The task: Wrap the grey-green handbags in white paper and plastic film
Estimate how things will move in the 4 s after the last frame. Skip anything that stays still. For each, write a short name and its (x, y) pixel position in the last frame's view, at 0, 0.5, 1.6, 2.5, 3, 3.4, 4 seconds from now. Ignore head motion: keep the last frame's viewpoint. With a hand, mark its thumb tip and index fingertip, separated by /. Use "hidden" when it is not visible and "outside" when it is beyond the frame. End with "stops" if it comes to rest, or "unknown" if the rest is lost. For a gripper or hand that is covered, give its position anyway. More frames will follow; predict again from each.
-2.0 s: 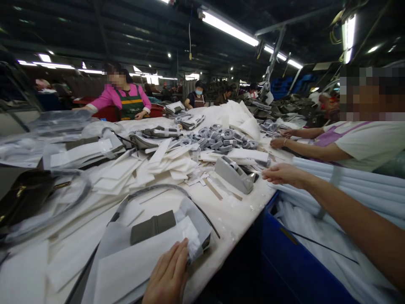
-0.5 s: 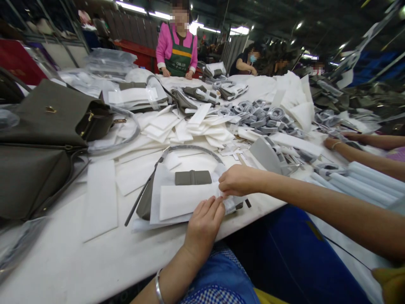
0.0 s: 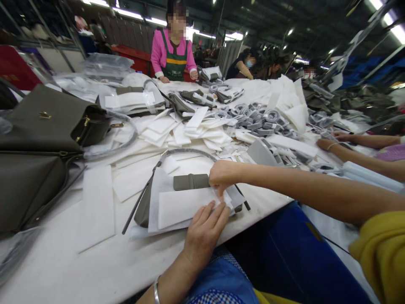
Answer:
grey-green handbag wrapped in white paper: (187, 198) (189, 197) (191, 193) (205, 188) (195, 178) (196, 176) (191, 170)
left hand: (222, 221)/(229, 210) (223, 220)/(229, 210) (219, 223)/(225, 209) (178, 217)/(193, 204) (179, 215)/(183, 199) (174, 213)/(180, 198) (175, 204)/(170, 186)
right hand: (217, 195)/(219, 187) (208, 167)/(209, 165) (230, 212)/(221, 201) (232, 220)/(227, 218) (220, 225)/(220, 224) (281, 168)/(275, 163) (261, 174)/(257, 176)

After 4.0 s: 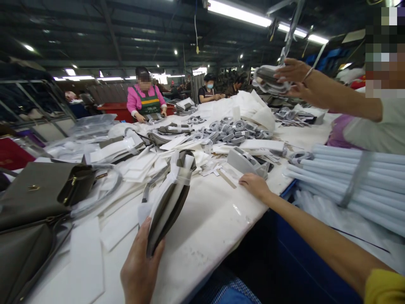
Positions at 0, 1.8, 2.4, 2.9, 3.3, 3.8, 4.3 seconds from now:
grey-green handbag wrapped in white paper: (168, 198) (172, 191) (190, 203) (197, 217) (199, 220) (201, 219) (201, 217)
left hand: (158, 237)/(147, 221) (158, 235)/(148, 217) (181, 244)/(188, 226) (192, 256)/(201, 241) (196, 260)/(206, 245) (196, 258)/(204, 243) (193, 263)/(195, 247)

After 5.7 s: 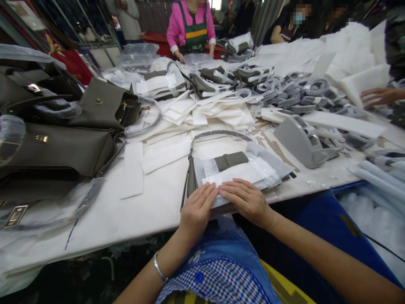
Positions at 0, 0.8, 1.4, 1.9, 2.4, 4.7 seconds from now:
grey-green handbag wrapped in white paper: (235, 173) (239, 171) (237, 168) (241, 167) (238, 165) (239, 169)
left hand: (212, 202)/(220, 189) (212, 203)/(222, 193) (212, 196)/(221, 186) stops
right hand: (230, 200)/(219, 193) (206, 168)/(205, 168) (234, 208)/(224, 194) (230, 220)/(222, 219) (233, 226)/(227, 219) unknown

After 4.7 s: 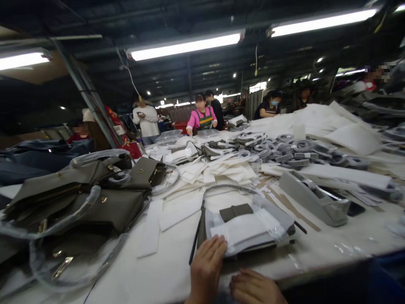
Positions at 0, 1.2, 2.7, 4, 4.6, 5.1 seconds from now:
grey-green handbag wrapped in white paper: (242, 224) (238, 222) (240, 224) (237, 223) (228, 229) (229, 228)

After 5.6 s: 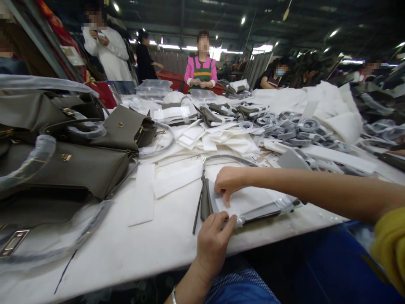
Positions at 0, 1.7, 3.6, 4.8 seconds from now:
grey-green handbag wrapped in white paper: (247, 198) (247, 199) hidden (271, 212)
coiled strap in plastic film: hidden hidden (306, 143) (265, 148)
left hand: (229, 222)/(236, 215) (209, 187)/(202, 180) unknown
right hand: (225, 205)/(227, 195) (275, 184)/(273, 176) (331, 127)/(307, 138) (289, 156)/(277, 145)

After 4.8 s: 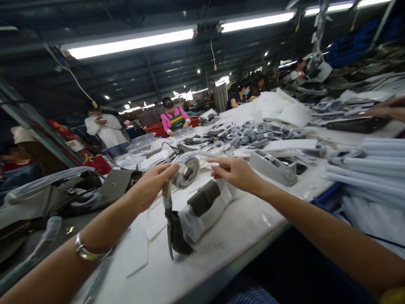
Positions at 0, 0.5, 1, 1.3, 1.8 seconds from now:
coiled strap in plastic film: (186, 172) (189, 167) (188, 169) (192, 166) (195, 161)
brown cardboard strip: hidden (244, 178) (221, 175) (202, 179) (204, 181)
left hand: (181, 163)/(184, 171) (182, 161)/(185, 164) (184, 162)/(188, 167) (191, 165)/(193, 169) (192, 168)/(195, 168)
right hand: (215, 168)/(209, 163) (249, 184)/(252, 184) (228, 183)/(230, 190) (206, 184)/(205, 191) (191, 167)/(191, 176)

